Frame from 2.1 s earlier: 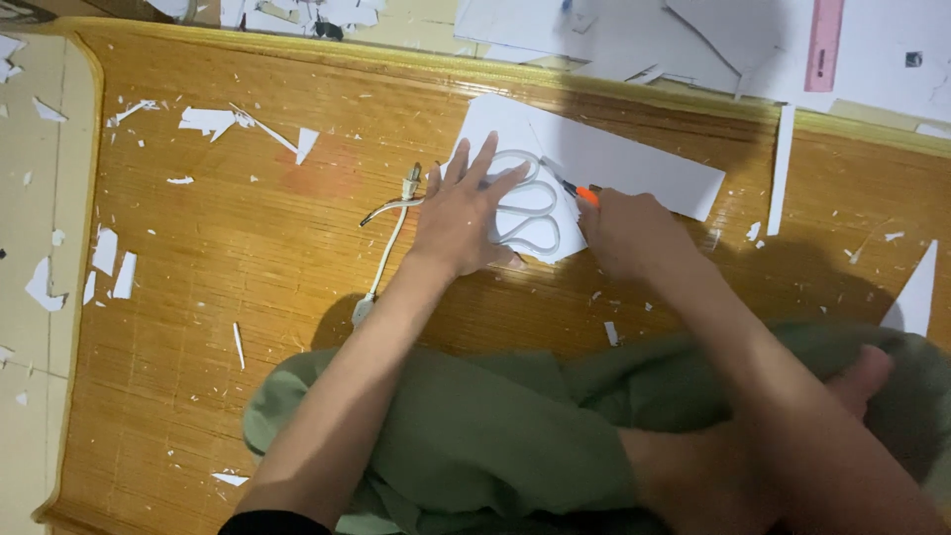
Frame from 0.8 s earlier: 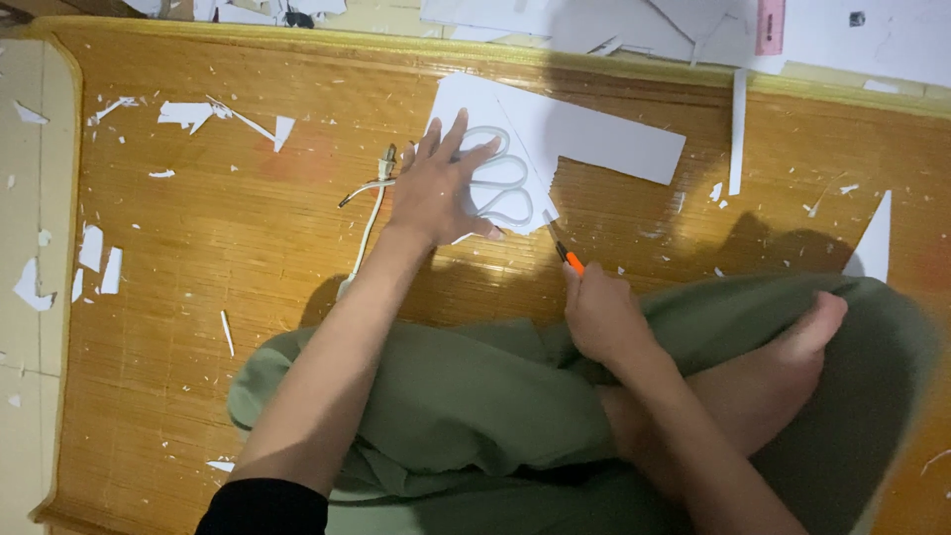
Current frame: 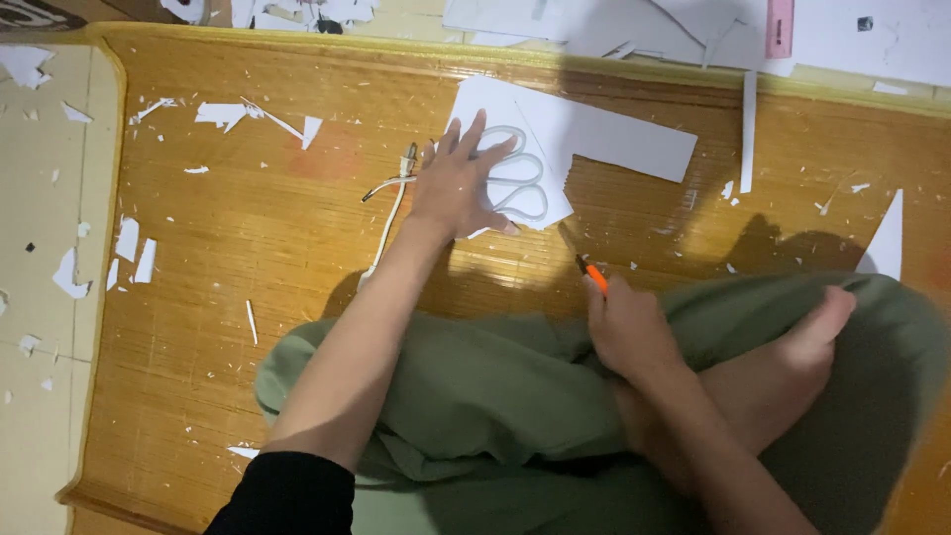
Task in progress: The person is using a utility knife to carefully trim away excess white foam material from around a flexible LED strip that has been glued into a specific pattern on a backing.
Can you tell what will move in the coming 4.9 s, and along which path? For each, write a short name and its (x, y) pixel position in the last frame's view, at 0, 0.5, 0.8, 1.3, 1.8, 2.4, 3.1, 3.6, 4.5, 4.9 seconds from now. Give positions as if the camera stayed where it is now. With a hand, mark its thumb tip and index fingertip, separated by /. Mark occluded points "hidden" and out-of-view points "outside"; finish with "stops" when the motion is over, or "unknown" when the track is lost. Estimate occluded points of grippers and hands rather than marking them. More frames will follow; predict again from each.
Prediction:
orange and black utility knife: (593, 275) (618, 106) (580, 115) (568, 123) (590, 122) (597, 112) (606, 95) (558, 128) (544, 135) (554, 131)
white foam board with looped LED strip: (502, 175) (504, 161) (510, 188) (506, 207) (503, 184) (516, 177) (528, 172) (497, 163) (491, 166) (498, 170)
left hand: (507, 228)/(515, 145) (511, 216)/(510, 101) (505, 137)/(466, 97) (494, 145)/(496, 166) (458, 121)/(463, 137) (469, 109)/(477, 131) (473, 104)/(488, 111) (474, 85)/(471, 99) (515, 208)/(444, 116) (514, 211)/(462, 123)
right hand: (594, 280)/(607, 308) (590, 134)/(605, 140) (559, 149)/(580, 155) (536, 166)/(565, 165) (565, 150)/(578, 169) (579, 130)/(587, 159) (589, 125)/(593, 144) (546, 162)/(561, 172) (542, 135)/(561, 162) (545, 122)/(563, 150)

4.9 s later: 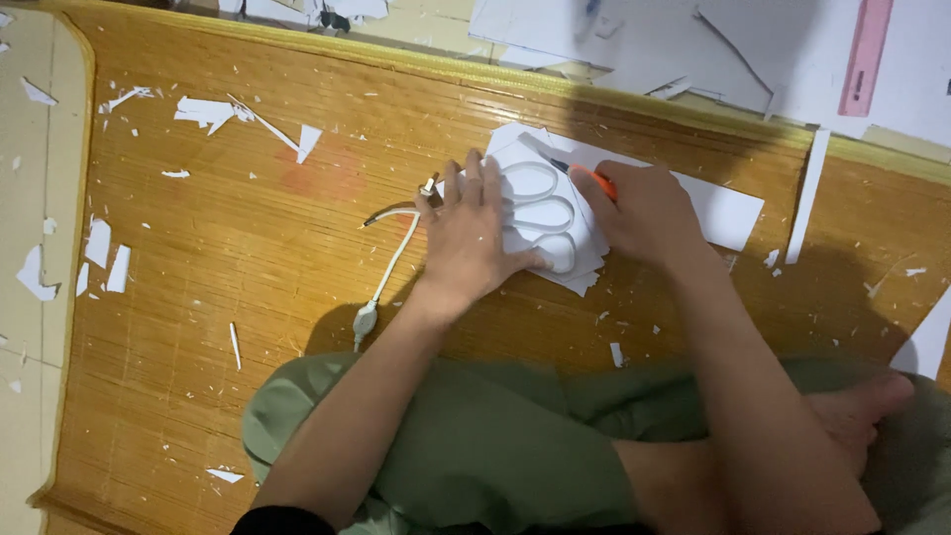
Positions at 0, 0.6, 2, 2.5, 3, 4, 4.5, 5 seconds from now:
orange and black utility knife: (591, 180) (583, 183) (600, 213) (611, 267) (615, 301) (604, 191) (591, 197) (609, 181)
white foam board with looped LED strip: (525, 213) (530, 215) (530, 215) (530, 215) (530, 215) (530, 215) (531, 219) (535, 235)
long curved white foam offcut: hidden hidden hidden hidden hidden hidden (589, 193) (615, 214)
left hand: (540, 262)/(489, 163) (537, 261)/(506, 160) (533, 257)/(510, 159) (539, 260)/(514, 162) (541, 261)/(513, 162) (541, 255)/(513, 155) (525, 248)/(498, 140) (549, 243)/(528, 142)
right hand: (584, 173)/(597, 198) (579, 178)/(589, 210) (612, 244)/(596, 211) (597, 257)/(617, 299) (620, 313)/(629, 351) (594, 228)/(614, 213) (578, 231)/(597, 248) (594, 204)/(607, 231)

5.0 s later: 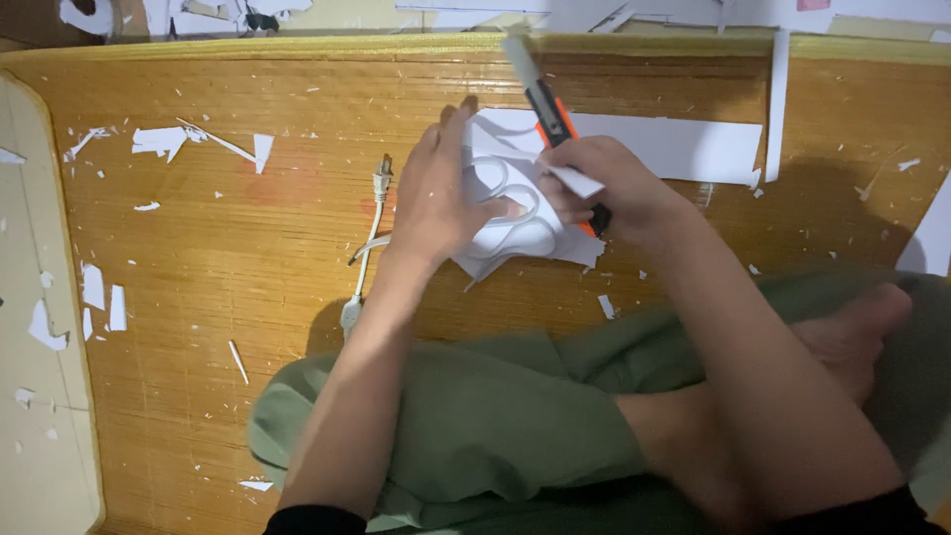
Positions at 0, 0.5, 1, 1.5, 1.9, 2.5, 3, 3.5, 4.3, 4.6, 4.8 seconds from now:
orange and black utility knife: (554, 126) (596, 105) (600, 95) (598, 92) (600, 91) (642, 68) (542, 146) (535, 129) (565, 118) (607, 68) (634, 61)
white foam board with looped LED strip: (496, 201) (519, 192) (517, 192) (515, 192) (511, 195) (513, 190) (513, 182) (498, 176) (510, 184) (521, 173) (501, 115)
long curved white foam offcut: (547, 160) (571, 143) (572, 125) (576, 126) (564, 103) (577, 82) stops
left hand: (513, 205)/(468, 103) (518, 173)/(491, 97) (508, 152)/(502, 116) (482, 117)/(489, 120) (478, 117)/(489, 132) (577, 168)/(578, 94) (544, 196)/(554, 145) (534, 218)/(553, 176) (477, 194)/(456, 184) (447, 154)/(447, 163) (417, 131)/(422, 139)
right hand: (545, 155)/(563, 180) (576, 137)/(573, 133) (575, 120)/(590, 125) (574, 129)/(589, 137) (571, 113)/(582, 118) (605, 75)/(624, 127) (499, 176)/(508, 173) (506, 130)/(541, 160) (535, 153)/(570, 165) (560, 113)/(599, 125) (583, 88)/(617, 114)

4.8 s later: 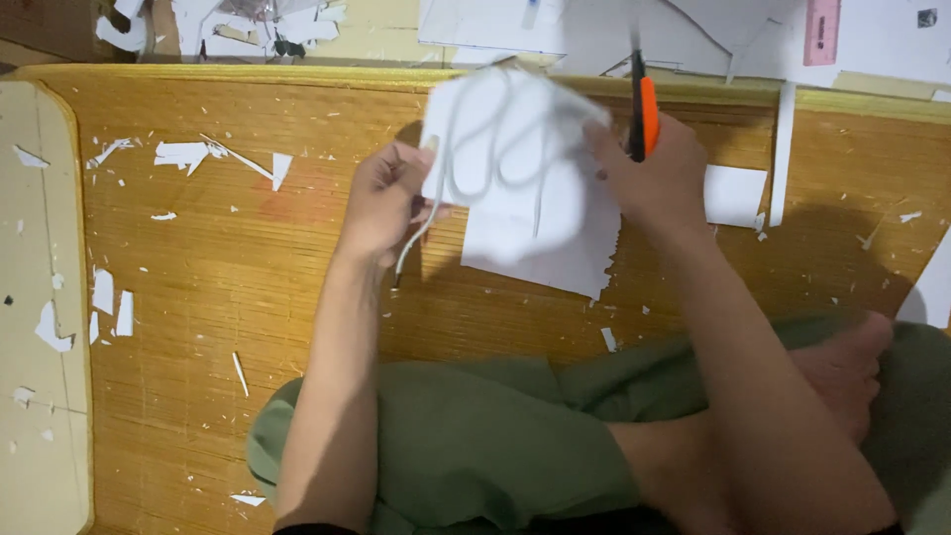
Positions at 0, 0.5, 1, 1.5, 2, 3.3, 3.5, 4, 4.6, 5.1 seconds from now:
orange and black utility knife: (642, 104) (603, 112) (569, 143) (551, 156) (547, 173) (577, 156) (551, 186) (601, 148) (549, 170) (546, 169)
white foam board with looped LED strip: (508, 146) (492, 86) (465, 73) (479, 58) (471, 64) (499, 216) (485, 232) (500, 240) (493, 205) (497, 200)
left hand: (425, 157)/(429, 164) (472, 159)/(472, 143) (442, 135)/(454, 139) (425, 135)/(447, 135) (439, 134)/(455, 143) (448, 127)/(430, 110) (512, 200)/(439, 124) (521, 292)/(484, 180) (513, 285)/(478, 173) (506, 276)/(485, 171)
right hand: (591, 126)/(623, 154) (546, 142)/(564, 164) (567, 146)/(555, 196) (553, 152)/(548, 200) (537, 162)/(542, 205) (547, 179)/(565, 194) (527, 214)/(541, 214) (586, 176)/(602, 195) (547, 175)/(570, 224) (557, 166)/(570, 212)

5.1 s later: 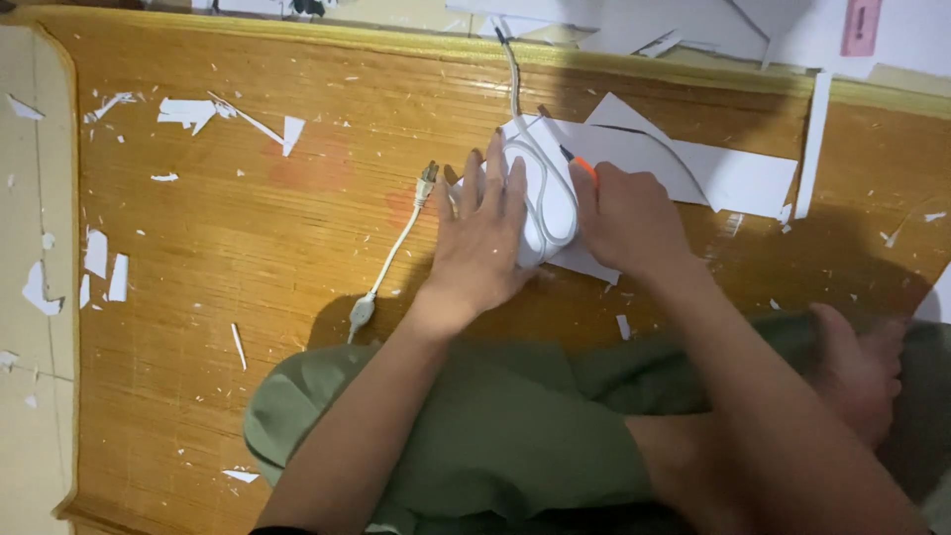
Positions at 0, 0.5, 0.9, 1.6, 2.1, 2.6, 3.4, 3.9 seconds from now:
orange and black utility knife: (580, 165) (563, 171) (563, 172) (569, 163) (586, 205) (603, 250) (621, 261) (607, 148)
left hand: (530, 272)/(516, 163) (525, 272)/(520, 164) (544, 271)/(522, 166) (555, 268)/(523, 166) (550, 266)/(520, 167) (548, 267)/(521, 169) (555, 261)/(520, 163) (559, 260)/(532, 147)
right hand: (592, 163)/(599, 211) (575, 172)/(585, 219) (588, 201)/(590, 186) (593, 192)/(599, 190) (612, 244)/(615, 233) (616, 289)/(626, 274) (631, 280)/(639, 303) (591, 180)/(610, 188)

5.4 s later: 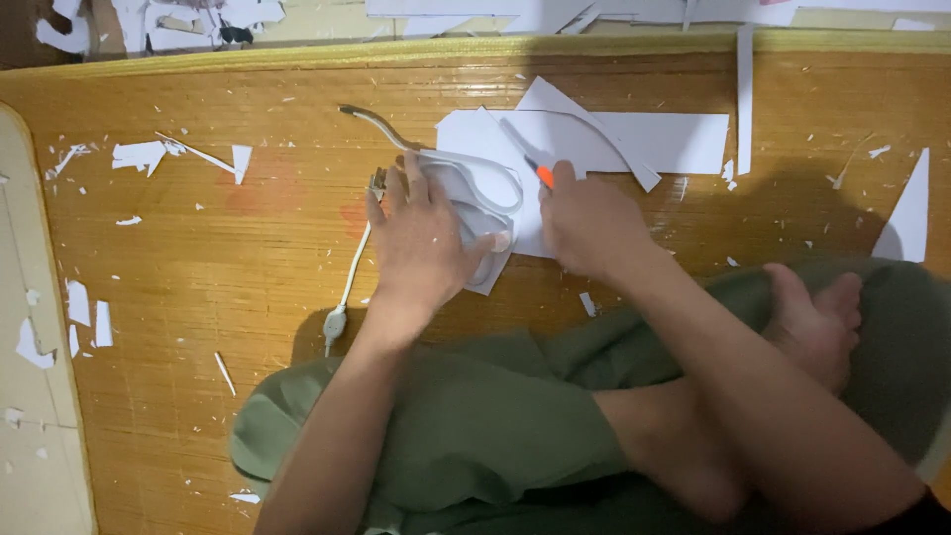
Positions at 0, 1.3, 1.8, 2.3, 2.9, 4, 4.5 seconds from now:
orange and black utility knife: (539, 169) (555, 223) (540, 211) (536, 205) (557, 224) (551, 181) (552, 193)
left hand: (491, 241)/(430, 175) (528, 244)/(486, 171) (524, 240)/(493, 188) (523, 239)/(493, 191) (522, 242)/(490, 190) (469, 223)/(408, 160) (435, 166)/(417, 167)
right hand: (562, 215)/(565, 184) (560, 240)/(579, 237) (545, 221)/(563, 230) (555, 231)/(567, 229) (563, 240)/(582, 247) (530, 189)/(535, 202) (520, 198)/(535, 215)

